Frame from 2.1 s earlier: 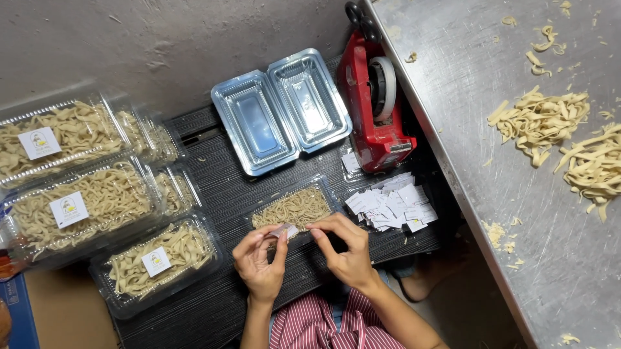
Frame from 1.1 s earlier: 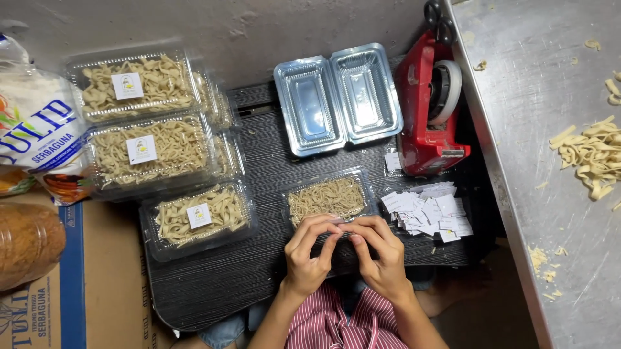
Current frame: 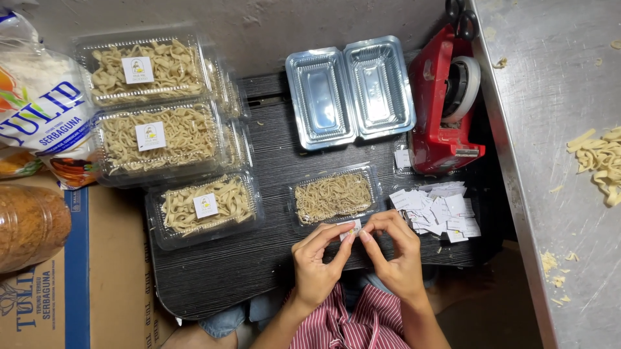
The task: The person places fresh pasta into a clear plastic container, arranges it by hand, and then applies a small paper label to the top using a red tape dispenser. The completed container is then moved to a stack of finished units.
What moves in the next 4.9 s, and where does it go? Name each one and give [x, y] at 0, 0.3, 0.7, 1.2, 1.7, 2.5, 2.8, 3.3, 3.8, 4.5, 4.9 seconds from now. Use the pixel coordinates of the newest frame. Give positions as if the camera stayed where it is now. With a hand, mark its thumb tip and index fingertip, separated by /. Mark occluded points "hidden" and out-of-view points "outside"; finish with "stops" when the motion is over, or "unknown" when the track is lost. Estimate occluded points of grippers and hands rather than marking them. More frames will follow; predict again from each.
small white paper label: [350, 229] [349, 229] [349, 229] [343, 223] [330, 198] [332, 197] [333, 199] [331, 201] [314, 218] [193, 215] [191, 203]
clear container filled with pasta: [334, 196] [334, 196] [334, 196] [334, 196] [334, 196] [334, 196] [334, 197] [332, 200] [320, 209] [204, 209] [199, 202]
left hand: [354, 237]/[354, 225] [353, 236]/[353, 227] [352, 235]/[354, 227] [345, 233]/[345, 225] [344, 224]/[332, 204] [350, 226]/[339, 205] [336, 224]/[320, 209] [328, 224]/[328, 208] [312, 238]/[307, 231] [195, 260]/[174, 230] [212, 237]/[163, 215]
right hand: [362, 232]/[362, 233] [364, 229]/[364, 230] [366, 229]/[365, 228] [352, 224]/[366, 204] [338, 193]/[340, 169] [352, 198]/[346, 174] [357, 197]/[366, 172] [333, 200]/[364, 165] [336, 207]/[357, 175] [238, 205]/[251, 172] [229, 208]/[239, 177]

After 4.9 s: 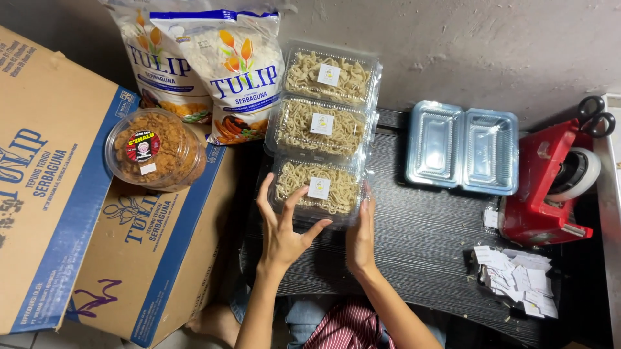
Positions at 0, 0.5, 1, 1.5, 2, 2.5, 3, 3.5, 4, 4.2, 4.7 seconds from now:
empty clear clamshell container: hidden hidden hidden hidden [474, 147] [476, 144] [476, 144] [473, 147] [473, 170] [472, 172] [472, 178]
empty clear clamshell container: [463, 148] [463, 148] [463, 148] [463, 148] [464, 145] [466, 144] [466, 144] [464, 147] [463, 171] [462, 173] [462, 179]
left hand: [331, 221]/[307, 188] [327, 221]/[304, 189] [327, 221]/[304, 189] [339, 283]/[330, 221] [441, 214]/[436, 186] [434, 210]/[429, 189] [434, 211]/[430, 182] [435, 197]/[432, 167] [437, 225]/[434, 207] [434, 227]/[433, 209] [434, 231]/[438, 216]
right hand: [366, 200]/[366, 180] [313, 163]/[303, 128] [292, 160]/[290, 113] [402, 170]/[424, 144] [432, 179]/[430, 176] [438, 179]/[434, 175] [445, 171]/[436, 167] [439, 179]/[445, 166] [436, 190]/[431, 191] [435, 193]/[431, 192] [441, 198]/[433, 197]

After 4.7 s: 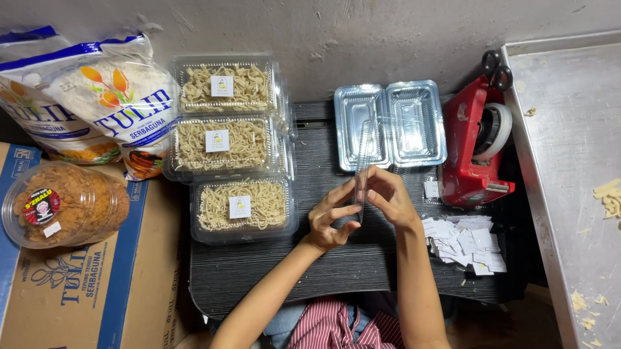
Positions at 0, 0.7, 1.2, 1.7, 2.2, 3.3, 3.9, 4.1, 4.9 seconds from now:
empty clear clamshell container: [388, 163] [379, 170] [357, 167] [362, 176] [364, 228] [372, 237] [372, 234] [368, 234] [364, 240]
empty clear clamshell container: [390, 161] [382, 167] [422, 159] [487, 123] [401, 124] [392, 125] stops
left hand: [360, 225]/[363, 208] [335, 190]/[327, 189] [318, 180]/[318, 172] [327, 184]/[322, 173] [329, 249]/[320, 232] [391, 300]/[390, 259] [385, 283]/[380, 248] [393, 286]/[395, 249] [400, 285]/[365, 258]
right hand: [362, 190]/[358, 189] [338, 192]/[343, 195] [450, 171]/[445, 180] [495, 166]/[486, 162] [348, 151]/[356, 145] [361, 133]/[403, 94] [361, 135]/[405, 103] [361, 134]/[403, 102] [369, 120]/[413, 103]

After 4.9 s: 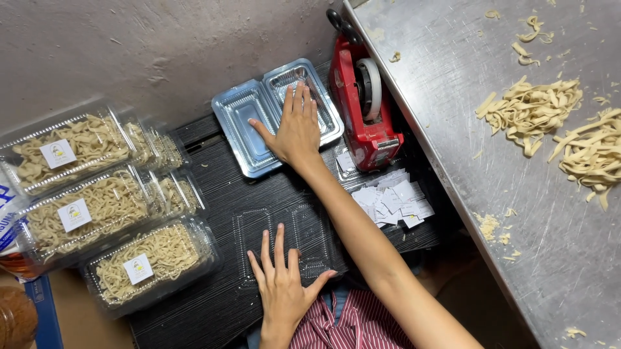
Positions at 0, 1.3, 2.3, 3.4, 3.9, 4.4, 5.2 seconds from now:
empty clear clamshell container: [283, 244] [284, 244] [291, 249] [290, 232] stops
pile of fresh pasta strips: [530, 111] [530, 111] [530, 111] [530, 111] [530, 111] [530, 111] [484, 142]
left hand: [336, 272]/[298, 258] [317, 296]/[312, 257] [298, 299]/[310, 288] [337, 284]/[308, 248] [367, 261]/[336, 226] [523, 203]/[497, 172] [517, 173]/[501, 143]
right hand: [249, 120]/[292, 85] [318, 235]/[292, 220] [306, 249]/[295, 234] [330, 213]/[329, 197] [465, 63]/[482, 34] [542, 58]/[600, 66] [499, 160]/[513, 130]

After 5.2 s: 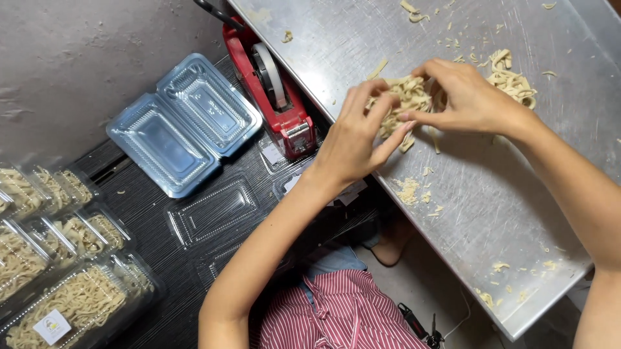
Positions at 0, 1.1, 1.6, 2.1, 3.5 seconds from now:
pile of fresh pasta strips: [403, 103] [402, 113] [386, 97] [379, 89] [308, 131]
pile of fresh pasta strips: [508, 87] [499, 97] [463, 156] [461, 155] [410, 230]
left hand: [413, 132]/[395, 105] [411, 150]/[418, 86] [391, 91]/[384, 79] [401, 131]/[414, 116] [296, 214]/[292, 195]
right hand: [404, 121]/[414, 88] [484, 122]/[501, 68] [486, 155]/[468, 132] [477, 135]/[460, 113] [308, 179]/[289, 155]

